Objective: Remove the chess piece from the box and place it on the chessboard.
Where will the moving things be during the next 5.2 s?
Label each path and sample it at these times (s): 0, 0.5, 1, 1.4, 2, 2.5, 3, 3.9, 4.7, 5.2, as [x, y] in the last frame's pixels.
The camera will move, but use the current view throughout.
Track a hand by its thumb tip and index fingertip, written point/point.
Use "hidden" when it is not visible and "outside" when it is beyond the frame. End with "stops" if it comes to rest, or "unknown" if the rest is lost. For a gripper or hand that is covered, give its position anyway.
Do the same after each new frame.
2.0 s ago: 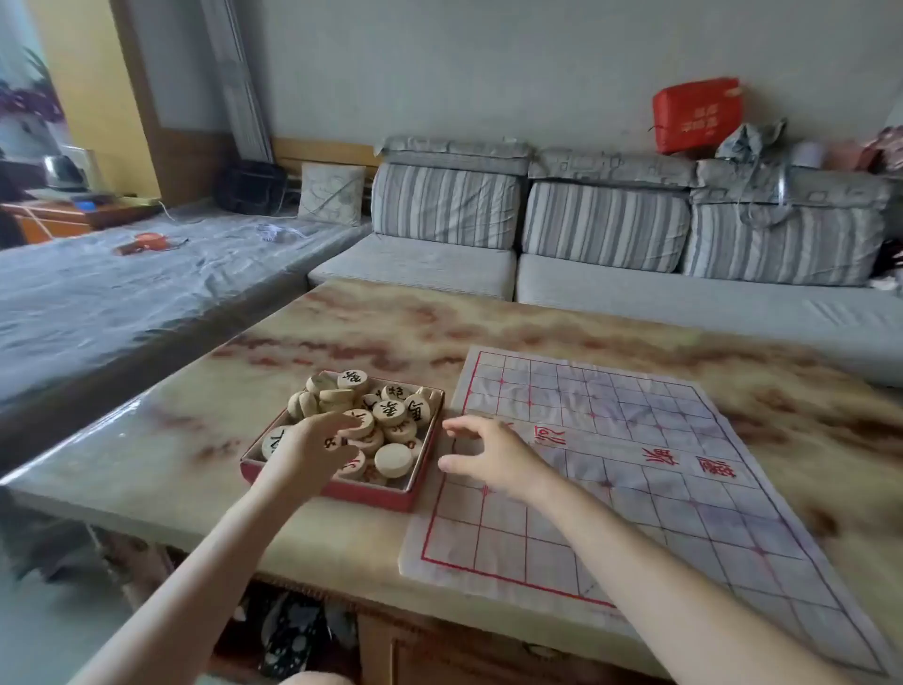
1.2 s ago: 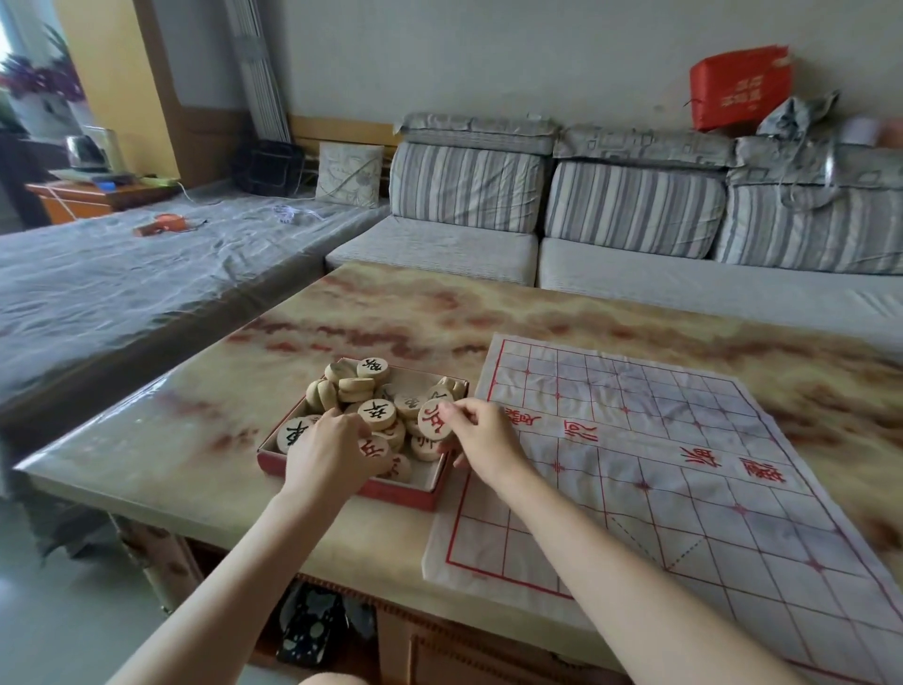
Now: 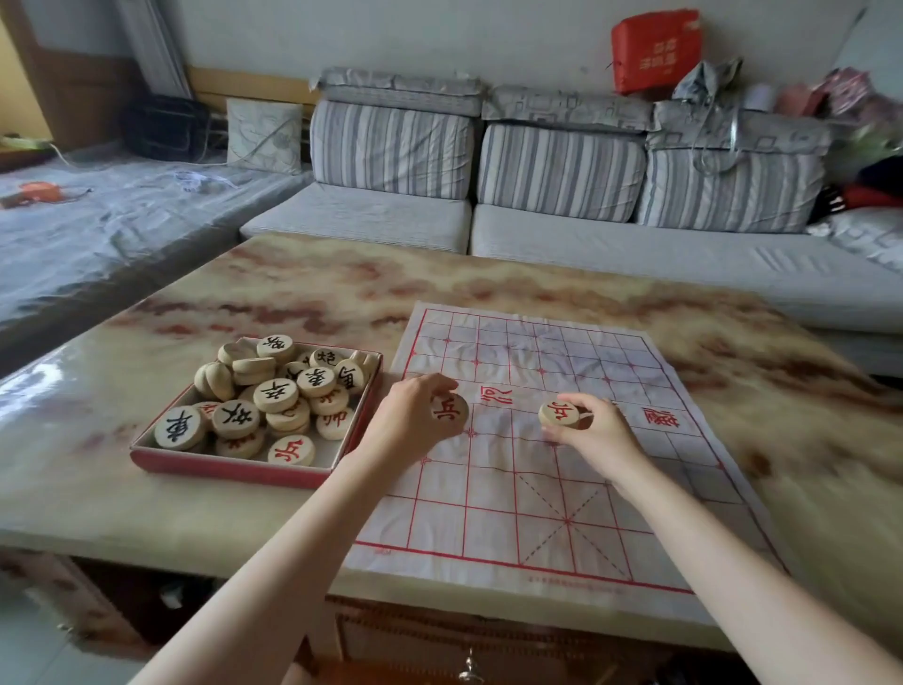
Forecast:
red soldier chess piece: [559, 415] [725, 450] [727, 458] [720, 461] stops
red soldier chess piece: [449, 411] [606, 429] [632, 440] stops
red soldier chess piece: hidden [349, 391] [349, 391] [349, 391] [333, 394] [321, 397] [327, 392] [551, 427] [552, 438] [552, 438]
black soldier chess piece: [275, 393] [275, 393] [275, 393] [275, 393] [275, 393] [273, 393] [263, 385] [438, 391] [541, 367] [540, 362]
left hand: [464, 418]/[457, 381] [618, 444]/[607, 396] [642, 446]/[631, 403] [632, 440]/[611, 394] [350, 388]/[352, 361] [286, 409]/[275, 371] [280, 406]/[267, 358] [447, 414]/[449, 366] [551, 387]/[540, 347] [553, 371]/[538, 339]
right hand: [537, 428]/[554, 394] [706, 470]/[719, 438] [706, 478]/[715, 448] [706, 452]/[721, 424] [456, 396]/[456, 372] [317, 399]/[336, 371] [316, 400]/[335, 367] [532, 438]/[545, 414] [569, 410]/[566, 391] [564, 416]/[560, 397]

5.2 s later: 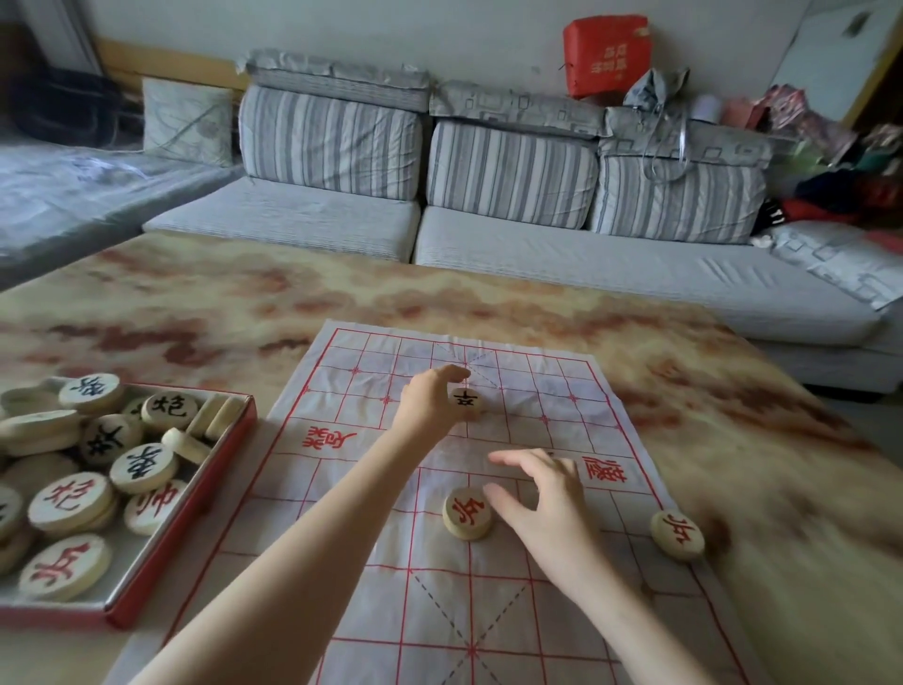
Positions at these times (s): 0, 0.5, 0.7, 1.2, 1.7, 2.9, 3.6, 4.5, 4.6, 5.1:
red cannon chess piece: [69, 500] [69, 500] [69, 500] [65, 501] [71, 475] [266, 552] [278, 555] stops
black elephant chess piece: [144, 466] [144, 466] [144, 466] [144, 462] [193, 444] [407, 509] [387, 477] [418, 341] [411, 336] [398, 332]
left hand: [480, 412]/[465, 370] [275, 412]/[281, 375] [144, 457]/[152, 410] [86, 521]/[96, 458] [96, 512]/[92, 436] [287, 570]/[277, 495] [305, 515]/[298, 454] [347, 387]/[354, 358] [347, 386]/[353, 358] [328, 390]/[335, 363]
right hand: [483, 483]/[479, 456] [368, 491]/[368, 455] [275, 488]/[279, 453] [120, 484]/[123, 423] [159, 467]/[175, 407] [388, 539]/[399, 462] [370, 502]/[378, 440] [407, 355]/[419, 324] [401, 347]/[413, 317] [394, 342]/[406, 311]

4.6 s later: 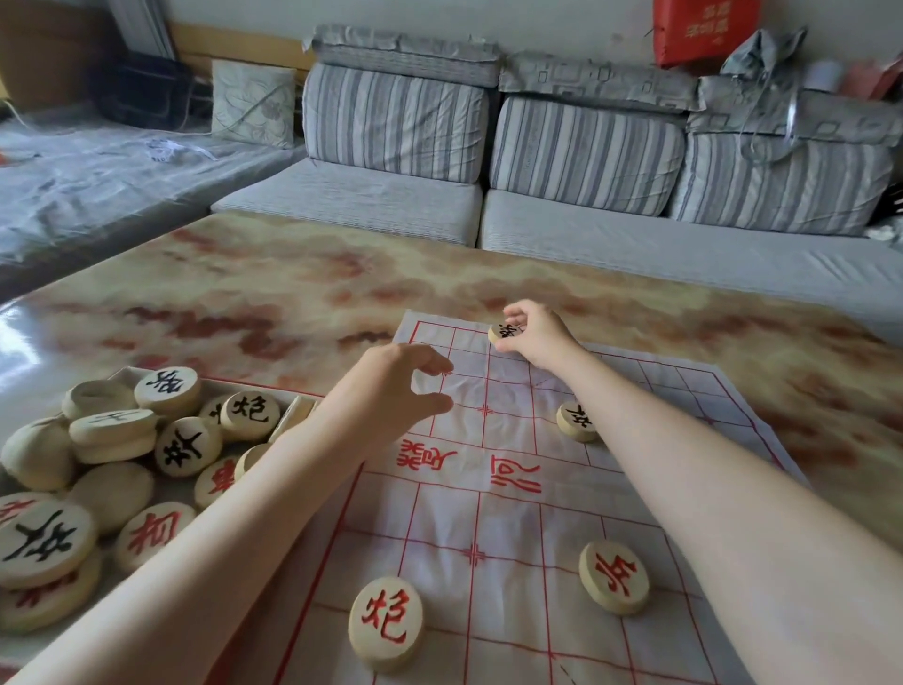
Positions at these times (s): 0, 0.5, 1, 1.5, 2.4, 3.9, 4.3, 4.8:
red soldier chess piece: [138, 615] [138, 615] [138, 615] [138, 615] [139, 606] [471, 538] [469, 549] [469, 549]
black soldier chess piece: [42, 544] [42, 544] [42, 544] [52, 540] [69, 533] [301, 502] [381, 470] [487, 401]
left hand: [449, 396]/[454, 360] [428, 399]/[434, 365] [372, 400]/[378, 363] [181, 472]/[206, 423] [83, 555]/[92, 475] [322, 543]/[323, 458] [402, 506]/[393, 431] [504, 417]/[487, 364]
right hand: [493, 346]/[505, 311] [484, 339]/[496, 304] [554, 320]/[538, 293] [405, 434]/[384, 405] [131, 615]/[140, 544] [457, 567]/[464, 501] [495, 528]/[498, 464] [551, 488]/[536, 450]

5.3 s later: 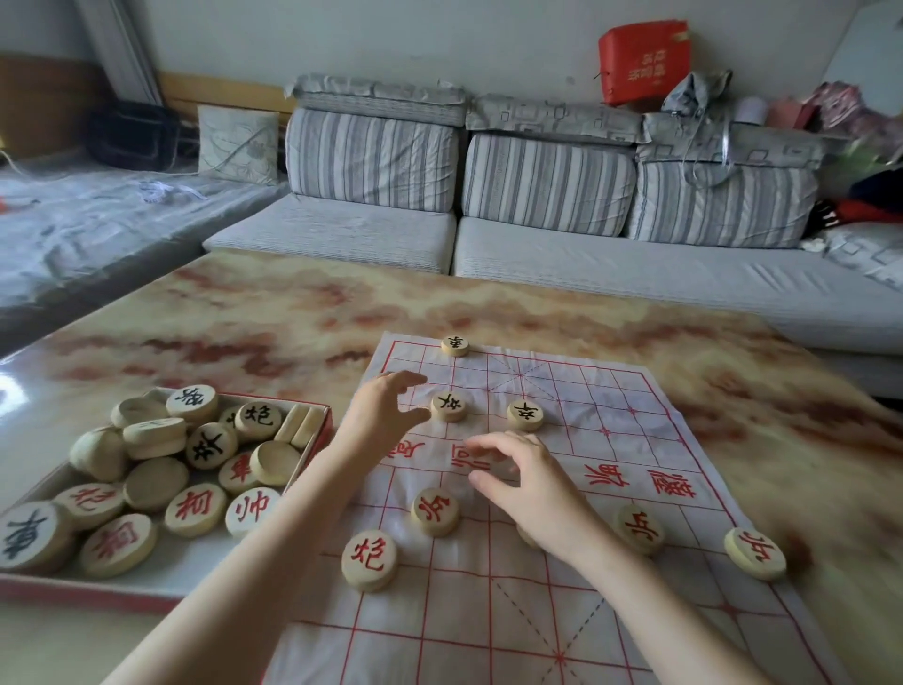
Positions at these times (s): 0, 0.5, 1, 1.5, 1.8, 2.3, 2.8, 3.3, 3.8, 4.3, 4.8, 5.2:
red elephant chess piece: [195, 507] [195, 507] [203, 502] [205, 503] [207, 501] [252, 495] outside outside stops
black horse chess piece: [275, 462] [275, 462] [267, 455] [293, 445] [302, 455] [374, 450] [446, 502] [468, 519] [450, 399] [430, 330] [420, 342] [422, 343]
left hand: [429, 410]/[423, 373] [236, 474]/[245, 435] [220, 519]/[221, 457] [218, 524]/[222, 461] [222, 518]/[217, 451] [263, 532]/[262, 465] outside/[412, 640] outside/[447, 649] [387, 438]/[396, 408] [372, 391]/[381, 372] [320, 392]/[333, 374] [236, 438]/[253, 404]
right hand: [468, 470]/[457, 439] [319, 482]/[317, 443] [254, 452]/[277, 437] [308, 440]/[284, 419] [277, 483]/[293, 437] [355, 472]/[367, 427] [424, 530]/[436, 477] [454, 546]/[465, 488] [433, 407]/[454, 377] [416, 334]/[433, 322] [403, 343]/[430, 321] [277, 439]/[285, 416]

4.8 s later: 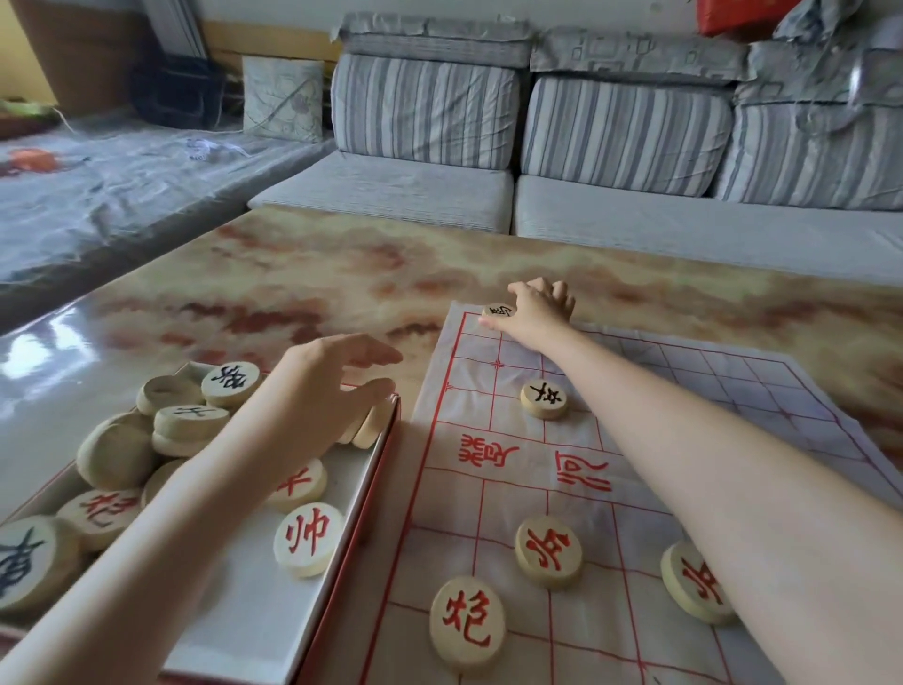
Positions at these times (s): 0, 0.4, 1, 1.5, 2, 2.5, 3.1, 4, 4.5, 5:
red chariot chess piece: [296, 482] [296, 482] [296, 476] [366, 400] [507, 406] [586, 595] outside outside outside outside
red general chess piece: [309, 537] [309, 537] [309, 535] [498, 398] [652, 451] outside outside outside stops
red elephant chess piece: [135, 573] [135, 573] [135, 573] [135, 573] [135, 573] [135, 573] [135, 573] [135, 573] [135, 573] [137, 550]
left hand: [390, 377]/[406, 354] [284, 435]/[305, 391] [320, 498]/[339, 435] [377, 436]/[388, 365] [517, 445]/[519, 374] [600, 666]/[610, 557] outside outside [43, 653]/[64, 563] [66, 565]/[49, 510]
right hand: [478, 314]/[508, 289] [338, 443]/[347, 410] [285, 537]/[333, 484] [473, 420]/[497, 372] [625, 478]/[633, 424] outside outside outside [238, 669]/[236, 575] [120, 576]/[118, 512]

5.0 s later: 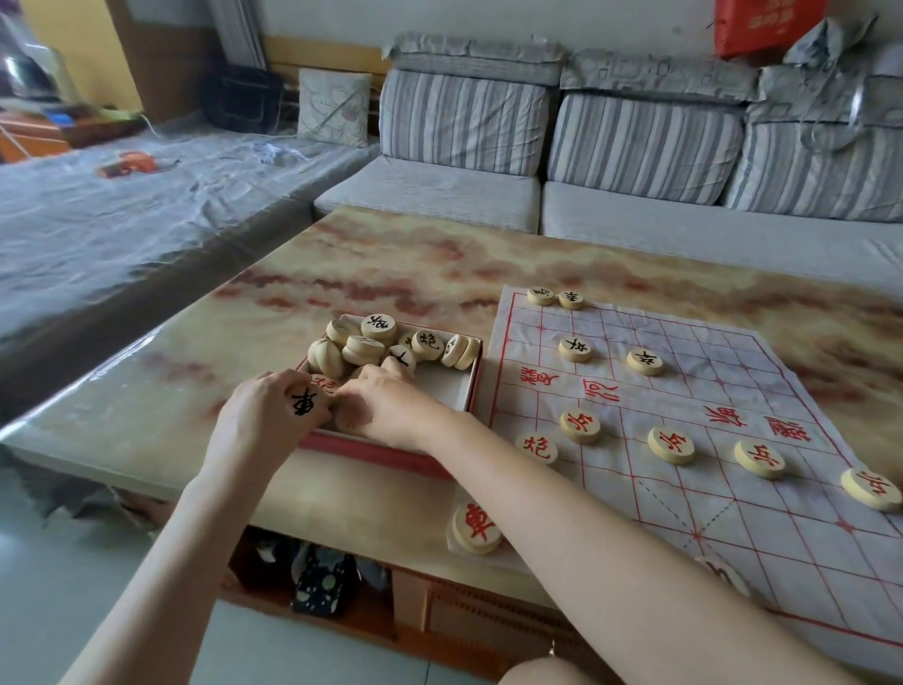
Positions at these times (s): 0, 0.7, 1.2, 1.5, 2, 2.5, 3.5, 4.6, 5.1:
black chariot chess piece: [306, 403] [405, 395] [610, 466] [666, 485] [685, 492] [692, 490] [765, 327] stops
red elephant chess piece: [347, 410] [509, 406] [789, 543] [852, 595] [880, 629] [853, 618] hidden hidden hidden
left hand: [326, 406]/[309, 382] [429, 405]/[414, 359] [639, 483]/[627, 439] [696, 506]/[683, 450] [713, 516]/[701, 458] [719, 512]/[708, 457] [776, 338]/[768, 310] [766, 328]/[755, 305] [637, 326]/[642, 317]
right hand: [347, 418]/[335, 390] [492, 434]/[495, 385] [773, 577]/[763, 511] [830, 628]/[819, 551] [867, 659]/[850, 582] [837, 651]/[823, 568] [811, 401]/[806, 391] [808, 395]/[805, 377] [683, 351]/[678, 327]

